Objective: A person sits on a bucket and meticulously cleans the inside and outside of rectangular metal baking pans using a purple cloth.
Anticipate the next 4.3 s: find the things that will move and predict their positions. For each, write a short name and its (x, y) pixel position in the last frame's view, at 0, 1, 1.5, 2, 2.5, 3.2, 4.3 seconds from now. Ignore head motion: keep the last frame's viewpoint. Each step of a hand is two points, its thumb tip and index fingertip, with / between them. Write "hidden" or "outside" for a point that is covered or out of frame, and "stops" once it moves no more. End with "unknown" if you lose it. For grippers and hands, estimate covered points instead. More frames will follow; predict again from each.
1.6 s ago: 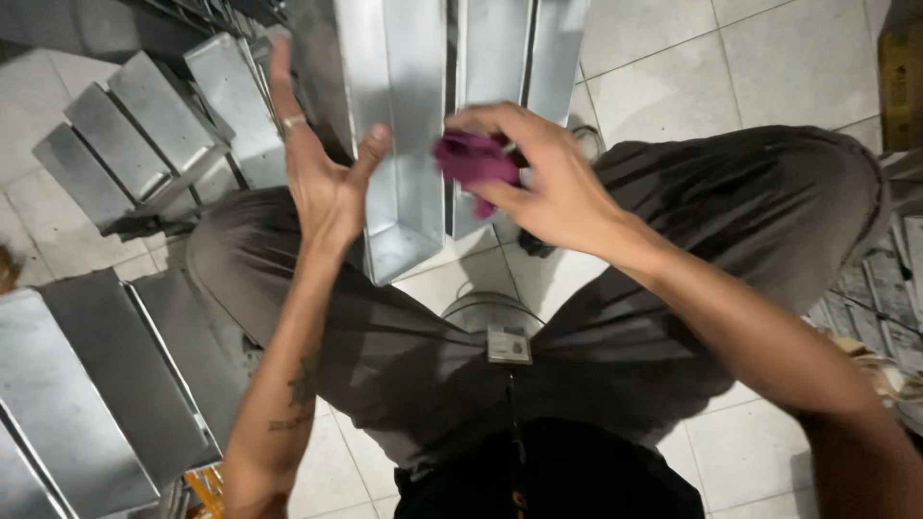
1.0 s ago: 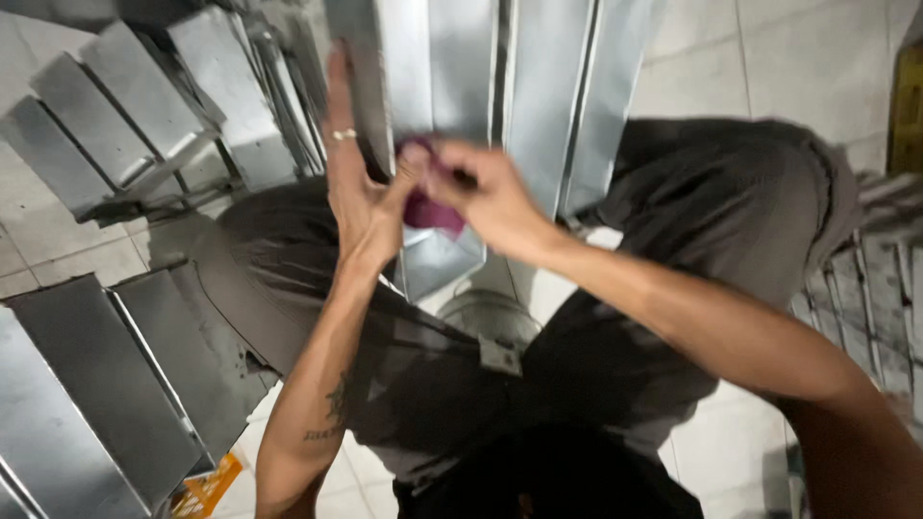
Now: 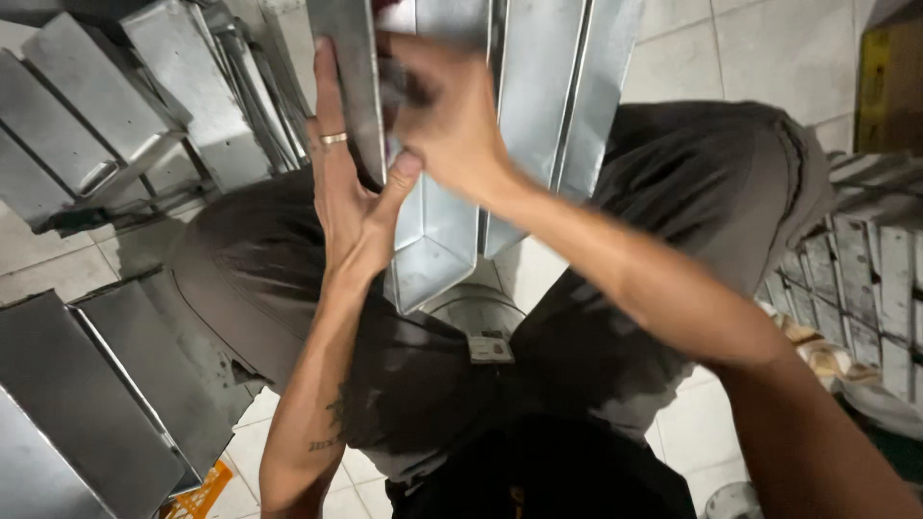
purple cloth: (389, 43) (415, 288) (420, 300) (398, 126) (412, 118) (421, 102) (417, 23)
three-section metal baking pan: (469, 123) (386, 148) (361, 146) (376, 143) (403, 168) (400, 176) (421, 158)
left hand: (415, 166)/(320, 56) (352, 164)/(217, 71) (344, 172)/(221, 78) (358, 158)/(238, 61) (406, 160)/(307, 67) (393, 158)/(303, 64) (462, 168)/(327, 89)
right hand: (383, 99)/(345, 69) (398, 285)/(420, 290) (397, 297)/(423, 305) (457, 168)/(432, 166) (461, 186)/(467, 176) (444, 166)/(445, 133) (380, 65)/(408, 66)

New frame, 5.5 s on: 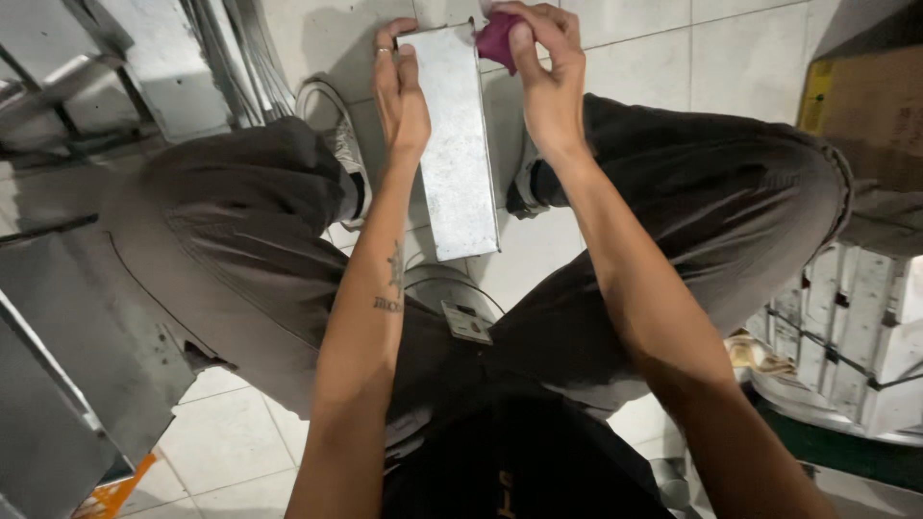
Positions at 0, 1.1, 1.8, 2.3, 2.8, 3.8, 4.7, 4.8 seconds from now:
purple cloth: (499, 39) (444, 111) (536, 198) (450, 110) (445, 167) (536, 55) (582, 127) (611, 122)
three-section metal baking pan: (453, 141) (444, 169) (444, 169) (428, 145) (426, 132) (536, 69) (541, 74) (545, 78)
left hand: (406, 56)/(418, 36) (455, 45)/(460, 41) (407, 26)/(408, 19) (409, 57)/(425, 25) (388, 69)/(421, 33) (468, 94)/(465, 107) (479, 159)/(481, 154) (487, 159)/(487, 156)
right hand: (518, 36)/(498, 16) (459, 130)/(450, 119) (552, 214)/(575, 213) (426, 153)/(422, 96) (406, 223)/(431, 156) (536, 94)/(521, 49) (578, 120)/(600, 127) (604, 130)/(621, 119)

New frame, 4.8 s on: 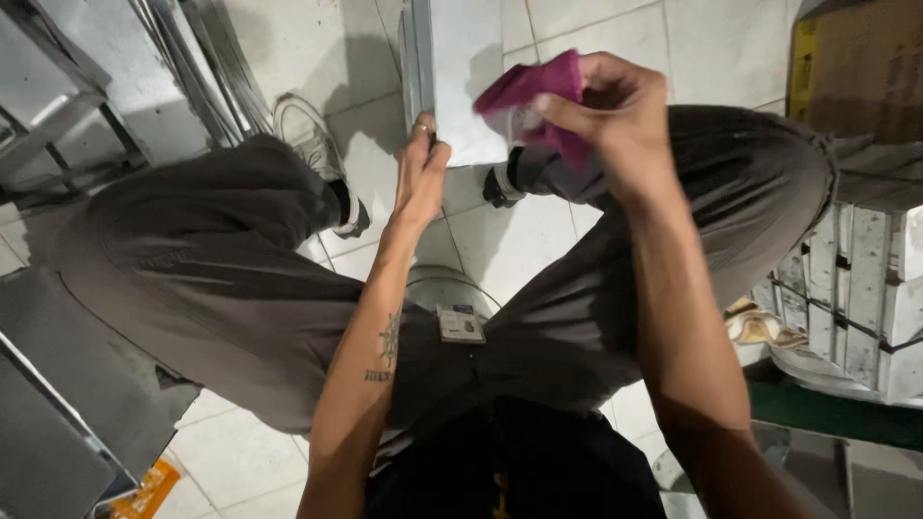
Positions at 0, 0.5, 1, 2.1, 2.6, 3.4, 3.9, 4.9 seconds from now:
purple cloth: (539, 101) (587, 78) (442, 113) (380, 122) (342, 60) (365, 108) (374, 137) (395, 124)
three-section metal baking pan: (459, 65) (449, 81) (408, 73) (350, 88) (331, 108) stops
left hand: (442, 154)/(441, 151) (428, 133)/(429, 125) (412, 141)/(394, 117) (358, 135)/(358, 119) (328, 126)/(350, 101) (336, 129)/(360, 111) (328, 130)/(346, 117) (334, 125)/(347, 126)
right hand: (535, 110)/(549, 96) (630, 79)/(656, 96) (458, 184)/(449, 162) (397, 203)/(361, 166) (349, 108)/(318, 54) (366, 170)/(346, 128) (399, 199)/(363, 165) (394, 111)/(395, 133)

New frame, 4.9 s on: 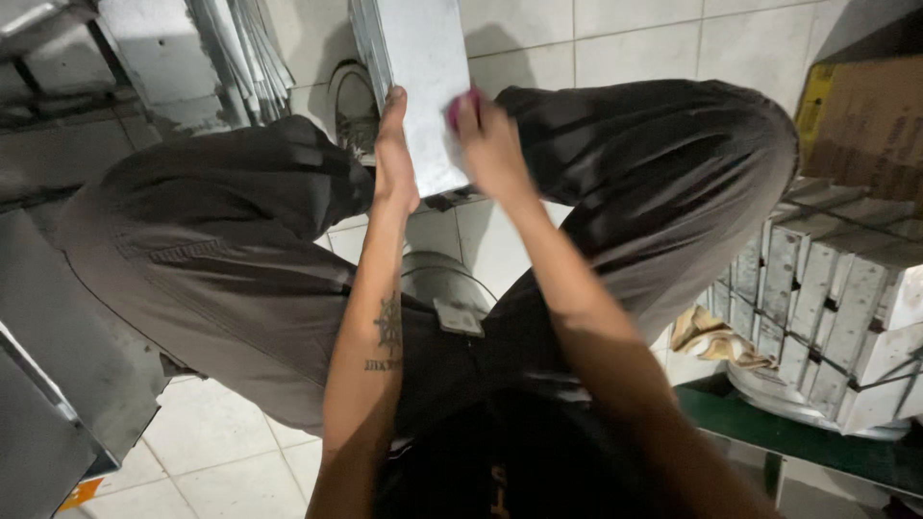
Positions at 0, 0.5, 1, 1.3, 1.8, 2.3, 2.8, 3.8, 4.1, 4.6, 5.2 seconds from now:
purple cloth: (461, 110) (422, 7) (417, 41) (414, 63) (431, 81) (436, 121) (465, 158) (442, 101) (434, 94) (432, 76) (410, 54)
left hand: (396, 99)/(396, 98) (401, 103)/(399, 99) (397, 99)/(395, 100) (395, 96)/(432, 86) (389, 104)/(415, 83) (384, 106)/(390, 88) (392, 108)/(394, 92) (400, 100)/(436, 85) (391, 107)/(413, 85) stops
right hand: (466, 96)/(457, 119) (463, 50)/(427, 31) (469, 37)/(448, 57) (412, 141)/(419, 87) (408, 137)/(402, 75) (461, 174)/(430, 145) (474, 188)/(466, 179) (450, 142)/(448, 124) (437, 143)/(411, 92) (432, 112)/(409, 59) (418, 49)/(428, 23)

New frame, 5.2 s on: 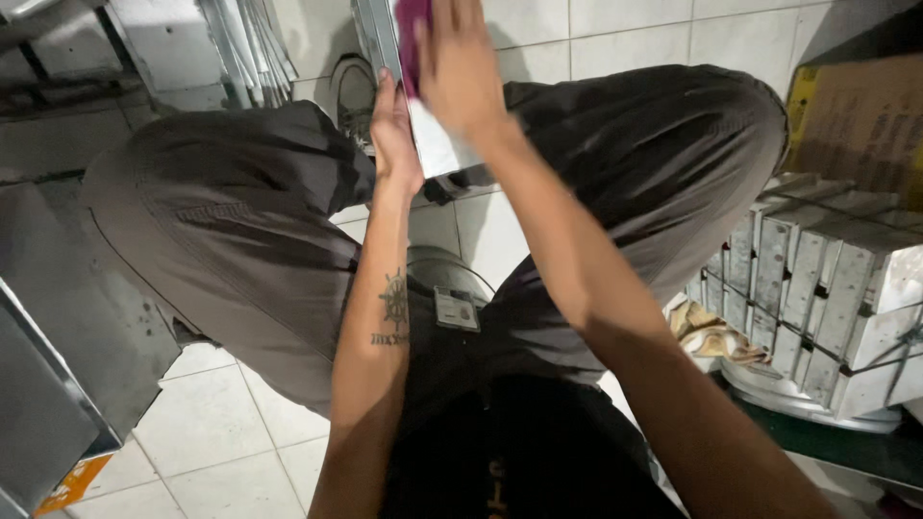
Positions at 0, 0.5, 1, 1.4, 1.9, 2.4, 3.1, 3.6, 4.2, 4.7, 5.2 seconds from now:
purple cloth: (415, 36) (449, 67) (464, 83) (453, 71) (434, 80) (457, 102) (461, 173) (449, 233) (479, 205) (501, 211) (536, 176)
three-section metal baking pan: (425, 72) (428, 73) (428, 78) (407, 98) (406, 138) (417, 129) (453, 81) (424, 103) (386, 89) (391, 103) (379, 114)
left hand: (386, 86)/(409, 73) (393, 86)/(408, 82) (411, 76)/(401, 88) (368, 61)/(378, 49) (316, 95)/(290, 89) (329, 92)/(355, 95) (298, 86)/(275, 162) (280, 177)/(293, 236) (253, 245)/(276, 268) (282, 258)/(295, 321) (271, 288)/(294, 318)
right hand: (424, 30)/(433, 8) (444, 21)/(437, 61) (463, 34)/(440, 39) (449, 55)/(432, 55) (433, 76)/(428, 85) (455, 89)/(459, 121) (481, 174)/(456, 177) (474, 217)/(471, 227) (502, 196)/(473, 217) (524, 227)/(501, 195) (536, 192)/(529, 176)

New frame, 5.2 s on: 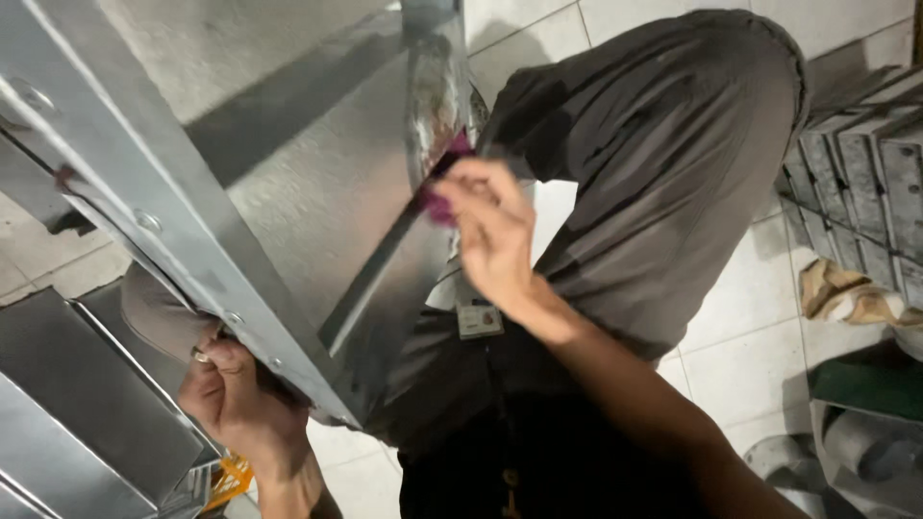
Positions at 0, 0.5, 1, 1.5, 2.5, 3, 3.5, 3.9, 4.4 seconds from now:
purple cloth: (447, 185) (422, 214) (434, 176) (389, 270) (436, 231) (473, 176) (341, 134) (338, 205) (396, 215)
three-section metal baking pan: (281, 173) (271, 167) (278, 162) (278, 169) (283, 171) (270, 152) (270, 151) (284, 140) (299, 142)
left hand: (211, 344)/(240, 364) (226, 347)/(242, 342) (230, 348)/(258, 384) (227, 344)/(252, 380) (218, 360)/(249, 357) (210, 351)/(247, 372) (227, 344)/(262, 364) (242, 355)/(268, 389) (254, 363)/(272, 377)
right hand: (457, 199)/(435, 189) (435, 210)/(420, 201) (449, 206)/(423, 193) (408, 309)/(373, 291) (445, 225)/(435, 233) (513, 195)/(501, 216) (397, 218)/(364, 153) (371, 221)/(360, 224) (423, 187)/(401, 198)

